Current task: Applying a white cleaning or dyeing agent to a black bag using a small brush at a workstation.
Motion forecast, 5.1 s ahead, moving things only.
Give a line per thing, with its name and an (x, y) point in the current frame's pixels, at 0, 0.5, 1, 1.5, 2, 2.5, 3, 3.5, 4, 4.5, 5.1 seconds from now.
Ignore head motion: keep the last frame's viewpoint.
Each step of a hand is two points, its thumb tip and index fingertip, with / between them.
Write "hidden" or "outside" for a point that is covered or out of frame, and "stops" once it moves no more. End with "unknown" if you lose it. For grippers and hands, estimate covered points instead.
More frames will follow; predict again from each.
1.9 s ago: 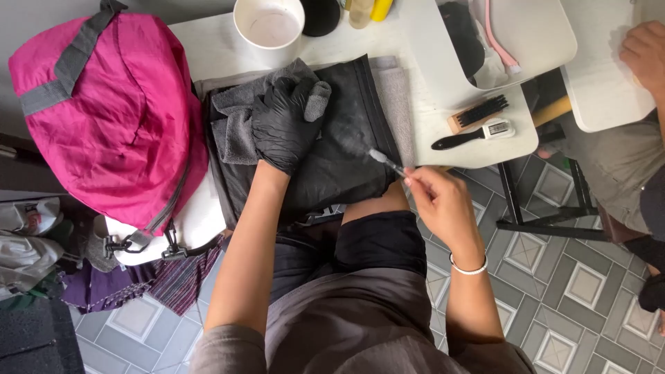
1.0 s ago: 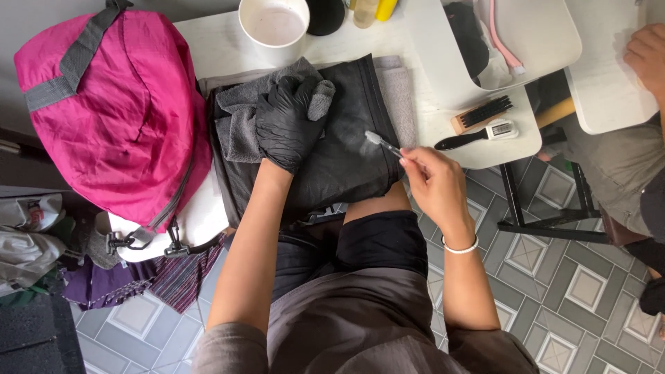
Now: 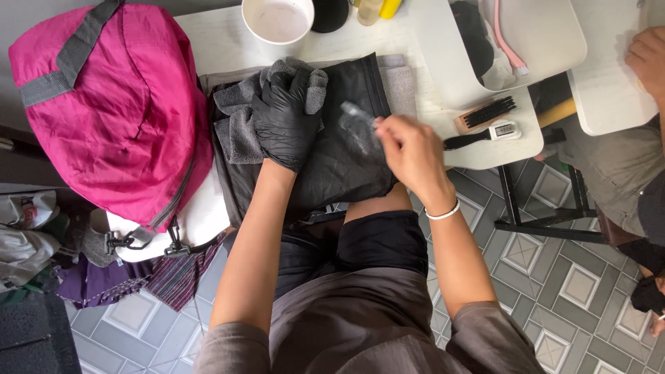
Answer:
small clear toothbrush: (368, 119) (350, 136) (354, 122) (376, 60) (291, 20) (312, 14) (353, 124) (364, 89) (363, 81) (334, 125) (361, 104)
left hand: (316, 88)/(306, 71) (315, 82)/(308, 74) (322, 91)/(304, 70) (320, 82)/(302, 69) (312, 78)/(304, 72) (313, 82)/(303, 71) (309, 71)/(298, 65) (314, 78)/(299, 66) (313, 81)/(298, 66) (317, 83)/(297, 66) (310, 75)/(299, 68)
right hand: (382, 130)/(378, 136) (364, 145)/(370, 152) (366, 133)/(364, 138) (388, 76)/(386, 64) (303, 17)/(312, 28) (332, 15)/(321, 27) (364, 134)/(357, 141) (377, 105)/(373, 111) (377, 94)/(370, 100) (348, 130)/(344, 136) (373, 118)/(370, 124)

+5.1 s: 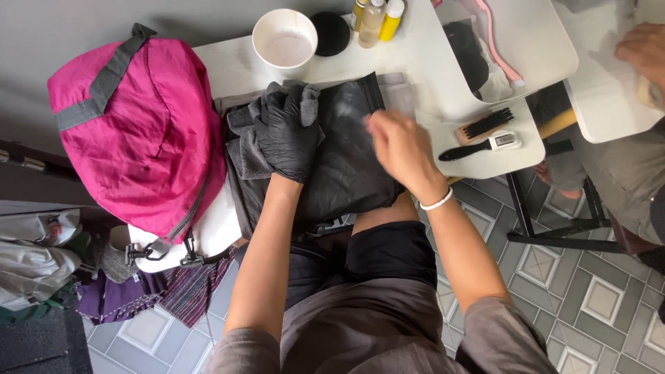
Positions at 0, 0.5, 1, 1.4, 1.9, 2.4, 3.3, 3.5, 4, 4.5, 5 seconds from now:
small clear toothbrush: (362, 118) (369, 125) (383, 131) (382, 169) (398, 181) (394, 174) (397, 156) (387, 127) (387, 127) (309, 43) (305, 46)
right hand: (373, 130)/(371, 137) (382, 132)/(379, 144) (396, 142)/(393, 148) (395, 179)/(394, 180) (416, 195)/(411, 198) (406, 186)/(404, 189) (409, 169)/(407, 175) (398, 142)/(393, 145) (397, 139)/(392, 145) (323, 48)/(323, 48) (318, 40)/(319, 54)

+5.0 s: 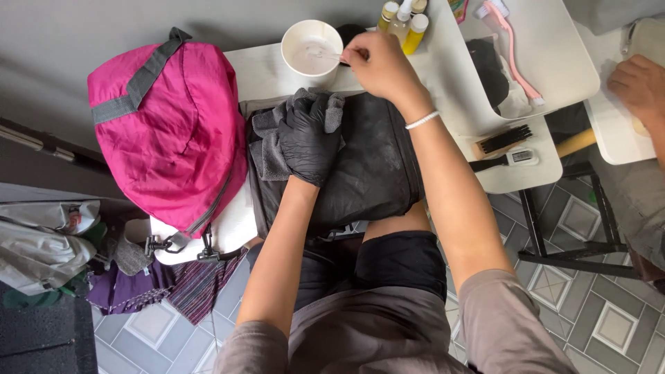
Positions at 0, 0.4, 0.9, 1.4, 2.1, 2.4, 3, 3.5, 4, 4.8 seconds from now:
small clear toothbrush: (332, 56) (420, 138) (411, 152) (405, 130) (408, 141) (397, 103) (413, 157) (423, 181) (424, 192) (423, 176)
right hand: (346, 51)/(345, 64) (436, 154)/(427, 152) (421, 167)/(416, 176) (418, 143)/(413, 157) (419, 155)/(415, 169) (409, 117)/(403, 125) (427, 173)/(424, 189) (437, 199)/(430, 205) (437, 210)/(432, 221) (432, 189)/(426, 199)

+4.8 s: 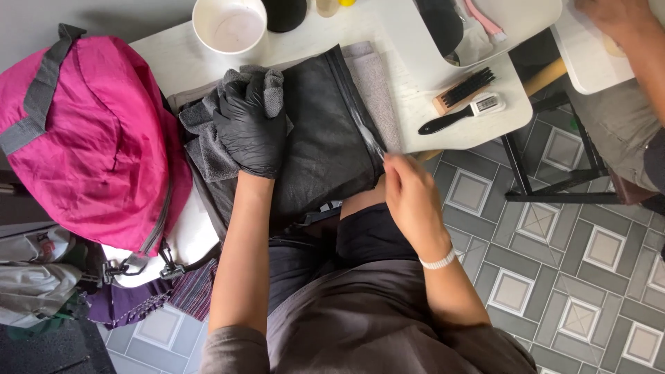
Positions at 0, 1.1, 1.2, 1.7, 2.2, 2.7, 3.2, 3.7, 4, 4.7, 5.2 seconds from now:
small clear toothbrush: (377, 148) (366, 159) (356, 135) (355, 164) (334, 158) (328, 116) (351, 128) (370, 167) (375, 128) (390, 127) (382, 124)
gray microfiber cloth: (233, 122) (231, 121) (232, 120) (231, 121) (231, 122) (232, 122) (230, 121) (232, 121) (249, 122) (318, 134) (275, 108)
left hand: (278, 80)/(263, 78) (272, 83)/(260, 72) (271, 84)/(260, 72) (271, 87)/(260, 74) (270, 83)/(260, 74) (270, 86)/(258, 75) (268, 93)/(258, 73) (271, 84)/(258, 73) (292, 65)/(279, 70) (335, 112)/(323, 110) (330, 79)/(319, 80)
right hand: (389, 161)/(385, 172) (378, 172)/(392, 188) (368, 145)/(382, 166) (367, 179)/(379, 193) (348, 173)/(359, 186) (345, 131)/(348, 148) (365, 146)/(363, 151) (383, 187)/(379, 184) (383, 148)/(383, 135) (396, 150)/(391, 139) (390, 150)/(386, 138)

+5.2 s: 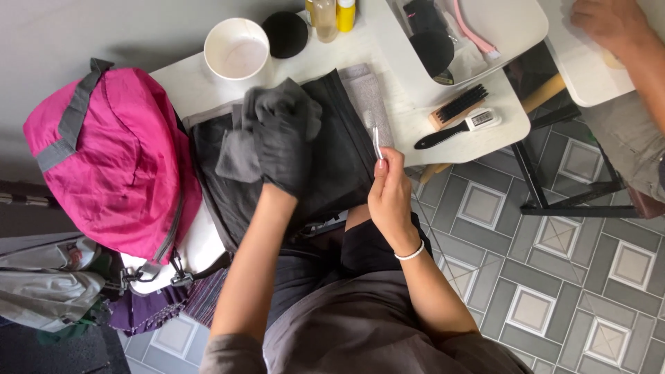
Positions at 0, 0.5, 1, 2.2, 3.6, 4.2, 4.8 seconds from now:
small clear toothbrush: (375, 139) (375, 140) (375, 140) (342, 129) (252, 60) (349, 99) (345, 113)
gray microfiber cloth: (269, 127) (294, 131) (301, 121) (266, 126) (267, 128) (268, 125) (269, 123)
left hand: (319, 100)/(310, 101) (341, 105)/(331, 107) (355, 127)/(332, 106) (312, 111)/(299, 96) (316, 111)/(291, 106) (317, 111)/(300, 99) (314, 106)/(299, 98)
right hand: (383, 163)/(379, 152) (384, 162)/(379, 152) (383, 161)/(379, 153) (352, 144)/(348, 135) (266, 55)/(274, 66) (361, 108)/(355, 101) (357, 126)/(353, 127)

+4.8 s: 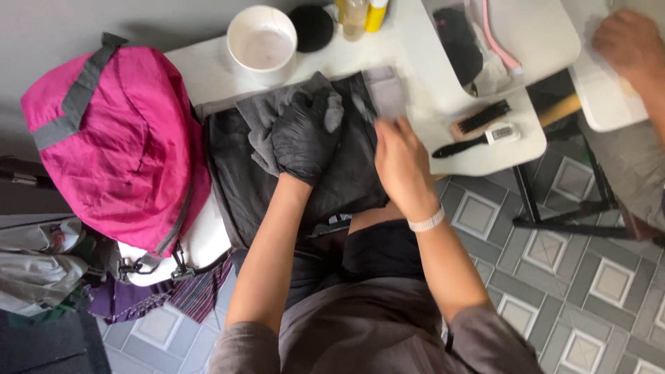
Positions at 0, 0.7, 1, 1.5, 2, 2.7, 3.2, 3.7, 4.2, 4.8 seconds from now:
small clear toothbrush: (370, 116) (371, 98) (373, 98) (370, 106) (379, 123) (378, 113) (380, 120) (373, 118) (376, 126) (384, 137)
right hand: (382, 131)/(376, 131) (383, 114)/(380, 122) (387, 113)/(381, 121) (383, 120)/(377, 129) (391, 136)/(384, 142) (390, 133)/(382, 141) (392, 136)/(384, 142) (385, 133)/(378, 136) (388, 146)/(379, 143) (397, 154)/(388, 155)

